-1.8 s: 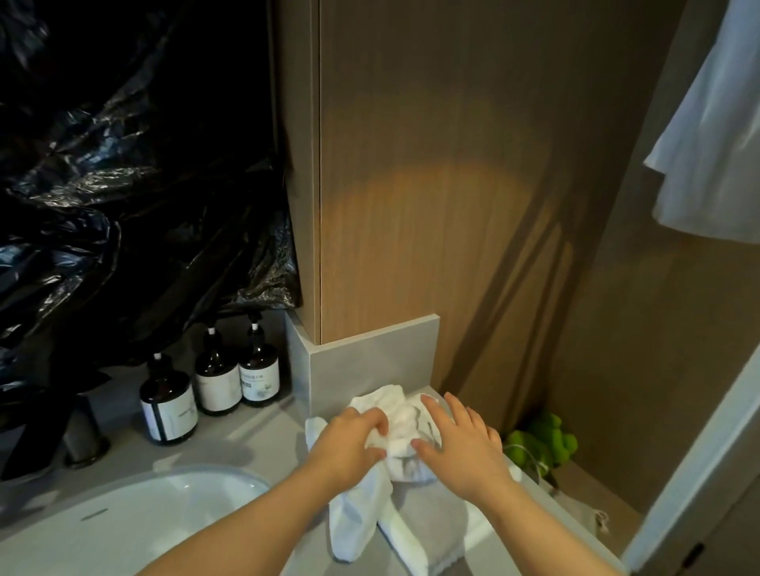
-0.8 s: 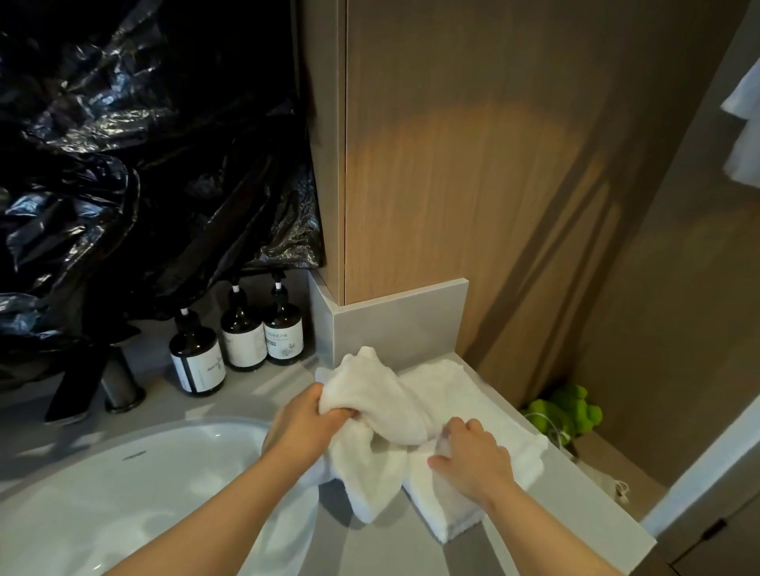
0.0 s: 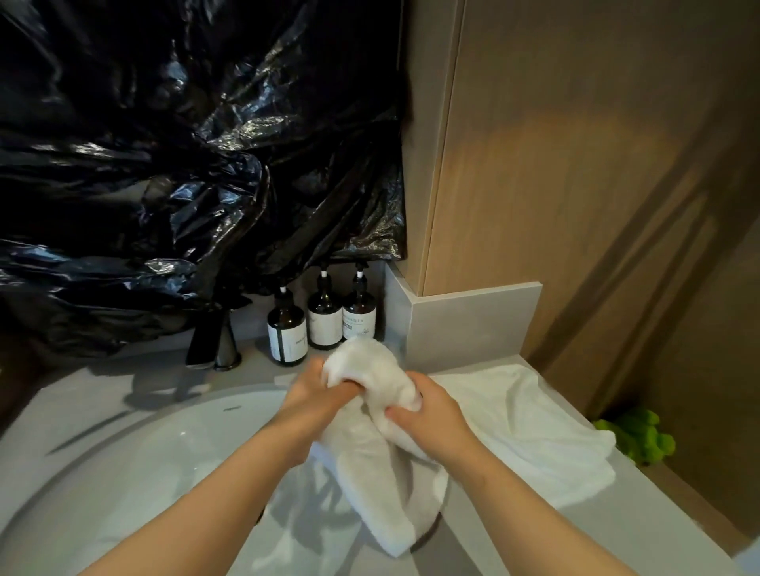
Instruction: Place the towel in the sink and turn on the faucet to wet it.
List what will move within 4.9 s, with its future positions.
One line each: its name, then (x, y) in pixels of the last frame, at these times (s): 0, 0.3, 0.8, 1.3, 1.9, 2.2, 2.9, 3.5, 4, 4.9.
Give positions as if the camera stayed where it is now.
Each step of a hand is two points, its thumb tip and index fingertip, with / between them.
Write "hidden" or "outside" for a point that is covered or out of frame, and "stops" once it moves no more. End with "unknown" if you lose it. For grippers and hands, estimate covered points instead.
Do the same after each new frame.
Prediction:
white towel: (378, 439) (247, 474) (209, 503) (120, 559) stops
white towel: (528, 428) (528, 428) (528, 428) (528, 428) (509, 429) (511, 430) (282, 475) (191, 483) (224, 505) (225, 509)
left hand: (360, 380)/(346, 367) (229, 408)/(211, 392) (186, 456)/(182, 445) (315, 416)/(319, 397) (485, 440)/(485, 408) (463, 425)/(466, 425) (211, 389)/(216, 392) (159, 372)/(169, 371) (187, 467)/(190, 474) (197, 433)/(195, 429)
right hand: (384, 402)/(385, 381) (314, 370)/(306, 361) (272, 440)/(270, 425) (352, 412)/(354, 403) (507, 448)/(515, 425) (517, 435)/(517, 444) (259, 392)/(259, 386) (223, 390)/(253, 380) (257, 471)/(254, 440) (238, 366)/(238, 361)

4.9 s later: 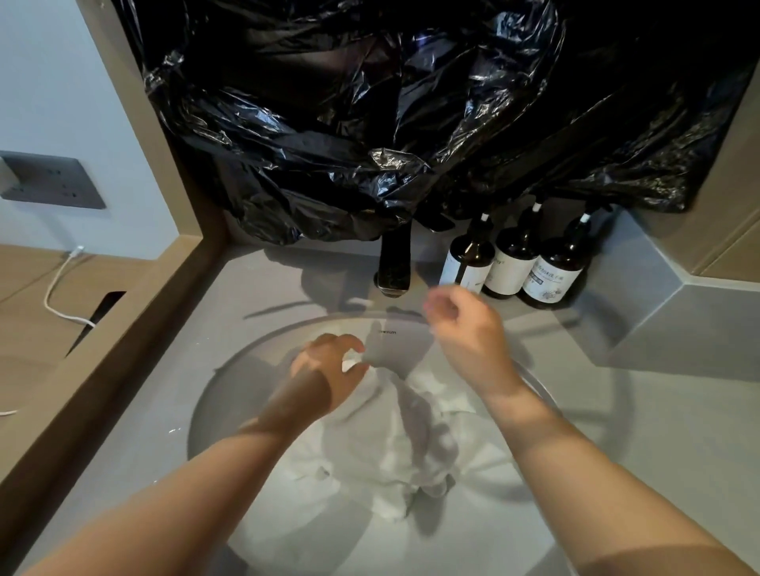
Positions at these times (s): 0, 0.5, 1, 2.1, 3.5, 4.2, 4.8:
white towel: (311, 463) (311, 463) (311, 463) (336, 460) (336, 455) (341, 407) (333, 457)
white towel: (382, 439) (382, 439) (382, 439) (388, 448) (385, 453) (392, 411) (388, 440)
black faucet handle: (432, 219) (435, 220) (436, 216) (441, 200) stops
left hand: (370, 354)/(363, 347) (369, 311)/(370, 298) (366, 315)/(368, 302) (363, 423)/(364, 386) (353, 440)/(338, 413) (333, 392)/(312, 377) (358, 405)/(358, 378)
right hand: (428, 299)/(425, 292) (429, 222)/(441, 213) (425, 217)/(435, 212) (385, 439)/(380, 393) (377, 452)/(396, 403) (392, 409)/(400, 396) (389, 422)/(393, 389)

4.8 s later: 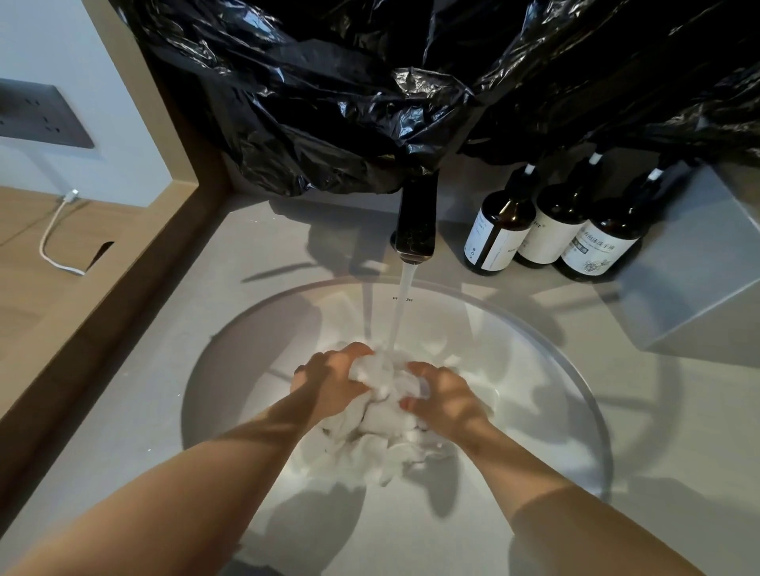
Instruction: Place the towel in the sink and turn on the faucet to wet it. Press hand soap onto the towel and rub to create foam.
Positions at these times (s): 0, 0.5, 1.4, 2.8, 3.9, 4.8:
white towel: (398, 416) (409, 417) (410, 413) (432, 447) (377, 488) (377, 488)
brown pump soap bottle with black-striped white label: (499, 228) (499, 228) (499, 228) (499, 228) (508, 226) (456, 447)
left hand: (367, 376)/(369, 347) (344, 336)/(353, 319) (357, 340)/(352, 323) (383, 384)/(381, 325) (396, 332)/(383, 281) (373, 400)/(367, 351)
right hand: (399, 395)/(405, 360) (427, 350)/(419, 331) (428, 333)/(435, 309) (403, 370)/(406, 344) (497, 189)/(527, 183) (430, 365)/(451, 322)

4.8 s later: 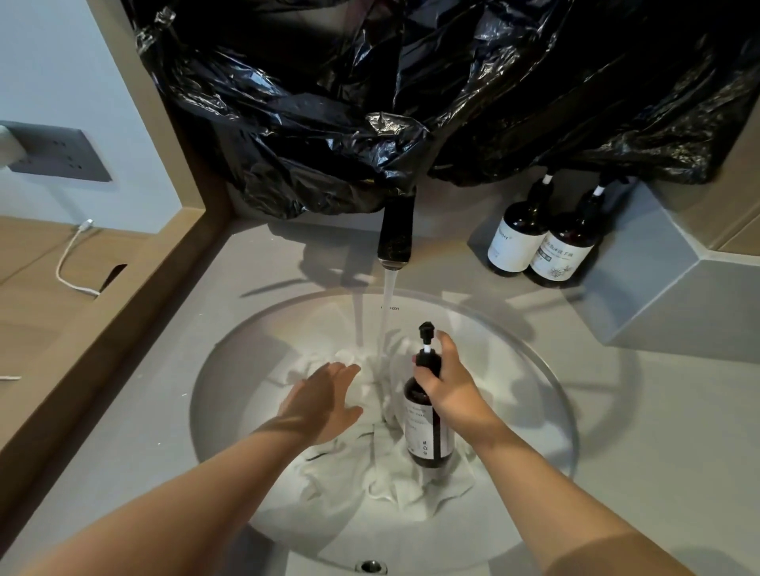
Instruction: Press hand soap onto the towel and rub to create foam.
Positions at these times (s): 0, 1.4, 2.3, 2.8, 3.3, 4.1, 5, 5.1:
brown pump soap bottle with black-striped white label: (427, 413) (426, 422) (403, 439) (404, 442) (408, 442) (464, 446) (462, 449) (452, 440)
left hand: (364, 400)/(359, 356) (342, 399)/(337, 360) (291, 383)/(294, 355) (290, 382)/(293, 354) (295, 382)/(298, 356) (320, 372)/(325, 349) (382, 414)/(380, 385) (434, 472)/(417, 422)
right hand: (414, 363)/(433, 326) (393, 368)/(415, 308) (364, 381)/(359, 347) (362, 385)/(355, 341) (366, 385)/(358, 349) (431, 387)/(421, 350) (436, 381)/(439, 344) (434, 373)/(444, 327)

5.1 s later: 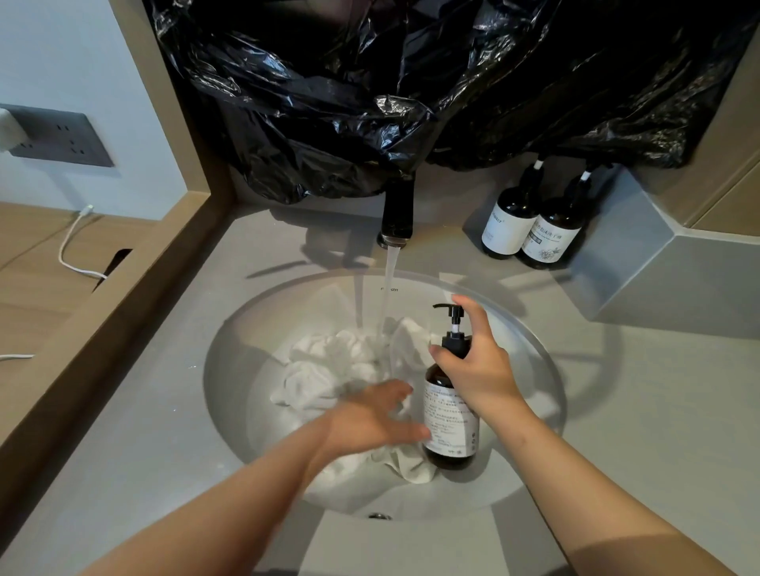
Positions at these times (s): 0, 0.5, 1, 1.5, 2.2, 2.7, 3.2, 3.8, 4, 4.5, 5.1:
brown pump soap bottle with black-striped white label: (451, 404) (438, 408) (441, 421) (442, 423) (452, 438) (453, 436) (432, 398) (434, 400) (440, 405) (454, 402) (466, 400)
left hand: (435, 433)/(418, 392) (455, 438)/(452, 420) (461, 448)/(448, 434) (462, 452)/(454, 432) (471, 464)/(476, 448) (473, 465)/(470, 453) (445, 442)/(426, 413) (452, 446)/(440, 432) (461, 447)/(448, 435) (477, 445)/(466, 427) (495, 441)/(469, 412)
right hand: (435, 344)/(444, 300) (422, 354)/(428, 311) (432, 363)/(434, 334) (436, 364)/(438, 329) (444, 378)/(446, 350) (444, 377)/(442, 342) (428, 352)/(453, 321) (431, 347)/(450, 307) (436, 350)/(450, 318) (447, 346)/(457, 308) (461, 340)/(474, 309)

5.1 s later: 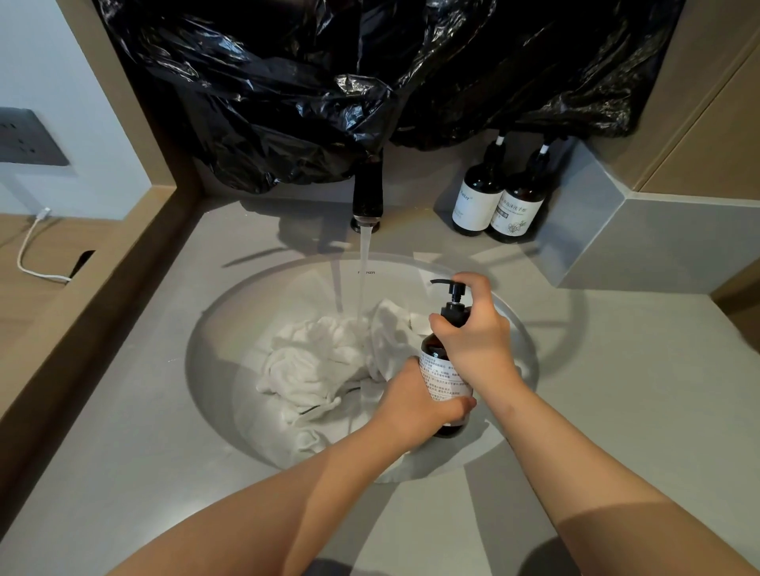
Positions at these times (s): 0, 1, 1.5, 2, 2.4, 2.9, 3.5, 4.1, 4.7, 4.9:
white towel: (306, 378) (306, 378) (306, 378) (306, 378) (306, 378) (327, 386) (326, 403) (328, 389) (326, 394) (327, 404)
white towel: (394, 342) (394, 342) (394, 342) (394, 342) (399, 376) (393, 387) (395, 401) (394, 390) (394, 399) (393, 403)
brown pump soap bottle with black-striped white label: (445, 371) (432, 221) (433, 204) stops
left hand: (474, 403)/(449, 381) (338, 310)/(337, 292) (340, 311)/(338, 295) (341, 346)/(336, 318) (354, 359)/(354, 308) (351, 352)/(343, 328) (357, 357)/(353, 318) (356, 332)/(344, 325) (353, 344)/(349, 325) (348, 342)/(345, 343)
right hand: (436, 312)/(446, 281) (431, 174)/(445, 165) (419, 168)/(452, 152) (387, 349)/(376, 352) (364, 371)/(374, 336) (369, 363)/(372, 333) (355, 376)/(363, 331) (366, 333)/(375, 335) (360, 354)/(363, 328) (358, 341)/(361, 340)

